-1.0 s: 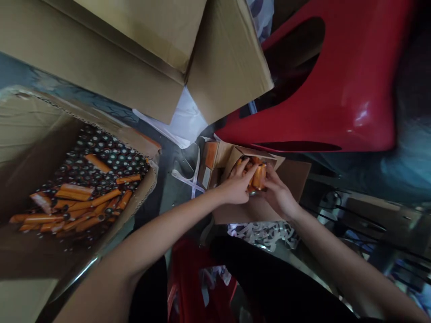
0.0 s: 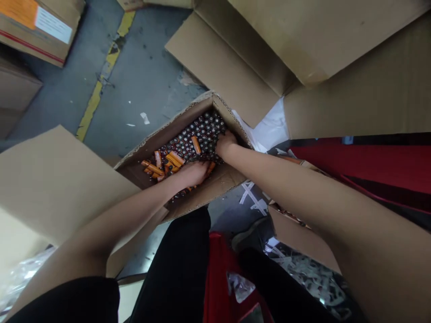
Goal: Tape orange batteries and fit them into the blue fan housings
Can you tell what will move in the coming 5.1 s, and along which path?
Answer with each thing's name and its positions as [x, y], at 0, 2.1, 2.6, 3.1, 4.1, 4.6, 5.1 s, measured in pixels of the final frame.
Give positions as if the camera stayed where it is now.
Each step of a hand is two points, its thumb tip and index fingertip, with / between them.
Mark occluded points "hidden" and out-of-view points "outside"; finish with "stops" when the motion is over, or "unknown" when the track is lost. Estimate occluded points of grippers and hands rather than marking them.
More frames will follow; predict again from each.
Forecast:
small cardboard tray of orange batteries: [329, 200] [329, 200] [329, 200] [329, 200] [334, 209] hidden hidden

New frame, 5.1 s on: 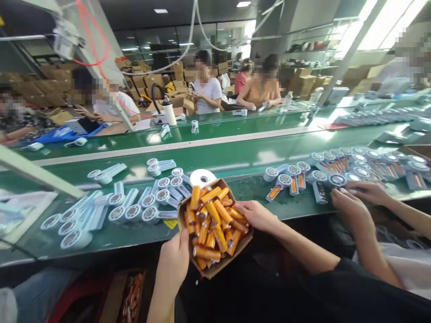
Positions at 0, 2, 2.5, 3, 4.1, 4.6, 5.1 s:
small cardboard tray of orange batteries: [214, 227] [244, 195] stops
white tape roll: [203, 179] hidden hidden [198, 207] [231, 201] stops
orange battery: hidden hidden [260, 194] [246, 189] [344, 166] [311, 219] [268, 154]
blue fan housing: hidden hidden hidden hidden hidden [281, 166] [256, 166]
right hand: [234, 204]/[227, 212] [226, 251]/[222, 255] [253, 193]/[253, 186] [253, 186]/[249, 186] [332, 169]/[339, 164] [317, 214]/[321, 213] [267, 153]/[270, 148]

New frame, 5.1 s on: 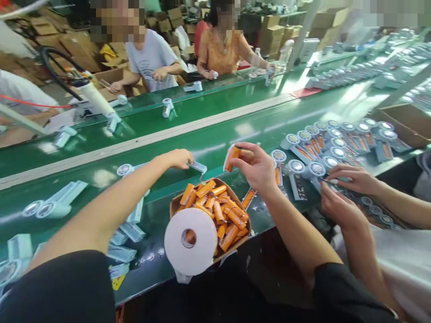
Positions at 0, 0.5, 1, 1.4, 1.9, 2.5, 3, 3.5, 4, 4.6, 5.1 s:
white tape roll: [191, 240] [191, 240] [191, 240] [191, 240] [191, 240] [189, 244] [194, 232] [161, 244] [152, 236] [148, 265] [153, 273]
orange battery: [232, 158] [198, 165] [209, 160] [211, 163] [211, 157] [212, 148] [224, 154] stops
orange battery: hidden hidden hidden hidden hidden hidden hidden hidden hidden [224, 224] [174, 282]
blue fan housing: [223, 164] [194, 169] [201, 166] [204, 166] [206, 162] [204, 148] [215, 151] stops
right hand: [228, 161]/[232, 149] [194, 167]/[196, 164] [207, 159]/[206, 157] [208, 162]/[208, 160] [208, 167]/[208, 162] [209, 149]/[210, 146] [230, 276]/[229, 259] outside/[190, 316] [205, 189]/[197, 182] [222, 221]/[219, 202] [187, 273]/[181, 243]

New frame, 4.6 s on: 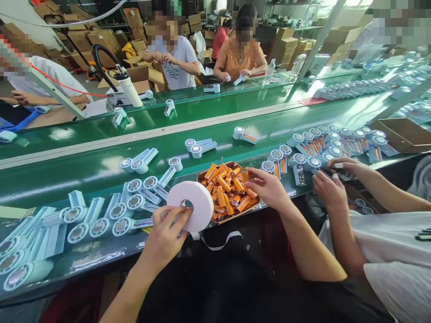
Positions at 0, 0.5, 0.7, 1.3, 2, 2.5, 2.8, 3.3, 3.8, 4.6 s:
white tape roll: [190, 206] [197, 208] [198, 210] [219, 207] [219, 207] [219, 207] [219, 207] [219, 207] [203, 211] [201, 205]
orange battery: [248, 182] [217, 204] [214, 198] [251, 141] [224, 143] [225, 143] [226, 143] [227, 142] [232, 145] [232, 145]
blue fan housing: [202, 149] [202, 149] [202, 149] [212, 143] [218, 148] [221, 149] [222, 149] [222, 144] [247, 136] [247, 136]
left hand: [180, 220]/[191, 209] [176, 220]/[196, 216] [194, 230]/[202, 216] [216, 149]/[216, 150] [218, 149]/[214, 149] [222, 148]/[218, 147] [223, 147]/[220, 146] [223, 180]/[228, 165] [203, 227]/[204, 210] [195, 222]/[202, 210]
right hand: [243, 186]/[240, 174] [222, 208]/[216, 193] [222, 200]/[224, 187] [253, 150]/[260, 141] [225, 150]/[222, 148] [222, 151]/[221, 151] [224, 150]/[225, 150] [229, 150]/[225, 146] [234, 239]/[230, 221] [254, 179]/[250, 178]

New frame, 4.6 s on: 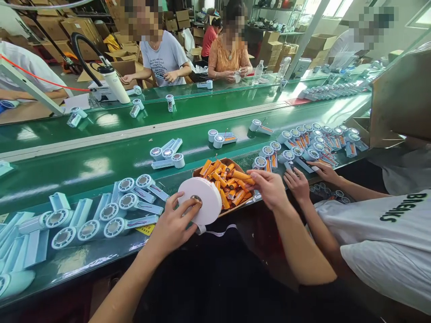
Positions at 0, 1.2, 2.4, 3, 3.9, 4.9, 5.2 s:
white tape roll: [199, 201] [219, 190] [219, 190] [222, 192] [168, 181] [194, 189] [188, 181]
orange battery: [244, 177] [276, 149] [213, 134] [225, 130] [249, 123] stops
blue fan housing: [218, 135] [218, 135] [211, 139] [220, 131] [243, 121] stops
left hand: [193, 218]/[200, 205] [219, 158]/[220, 159] [215, 138]/[212, 136] [221, 194]/[231, 175] [171, 199]/[176, 184] [181, 201]/[197, 193] [192, 200]/[199, 184]
right hand: [249, 173]/[244, 173] [272, 149]/[279, 140] [214, 142]/[213, 139] [223, 134]/[222, 132] [210, 233]/[213, 232] [219, 193]/[210, 175] [221, 177]/[221, 168]

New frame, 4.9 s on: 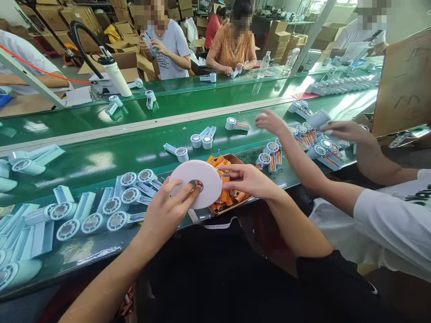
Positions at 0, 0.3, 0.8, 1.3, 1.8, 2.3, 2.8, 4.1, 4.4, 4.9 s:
white tape roll: [195, 185] [189, 177] [213, 176] [213, 178] [213, 178] [213, 178] [168, 179] [183, 187] [193, 187] [198, 188]
orange battery: [226, 176] [227, 169] [267, 134] [244, 127] [229, 139] [240, 133] hidden hidden hidden hidden
blue fan housing: [209, 138] [209, 138] [209, 138] [225, 138] [226, 135] [232, 128] [238, 130] stops
left hand: [182, 198]/[199, 189] [194, 196]/[201, 180] [223, 159]/[222, 156] [219, 145]/[220, 147] [224, 137]/[225, 140] [220, 168]/[227, 152] [173, 199]/[170, 184] [193, 206]/[186, 191] [201, 205]/[195, 190] [206, 205]/[200, 192]
right hand: [222, 190]/[212, 171] [224, 174]/[224, 164] [266, 134]/[272, 127] [242, 130]/[243, 123] [227, 144]/[224, 140] [238, 139]/[234, 134] [210, 165]/[207, 160] [226, 172]/[229, 170] [225, 171]/[230, 170] [227, 170]/[224, 166]

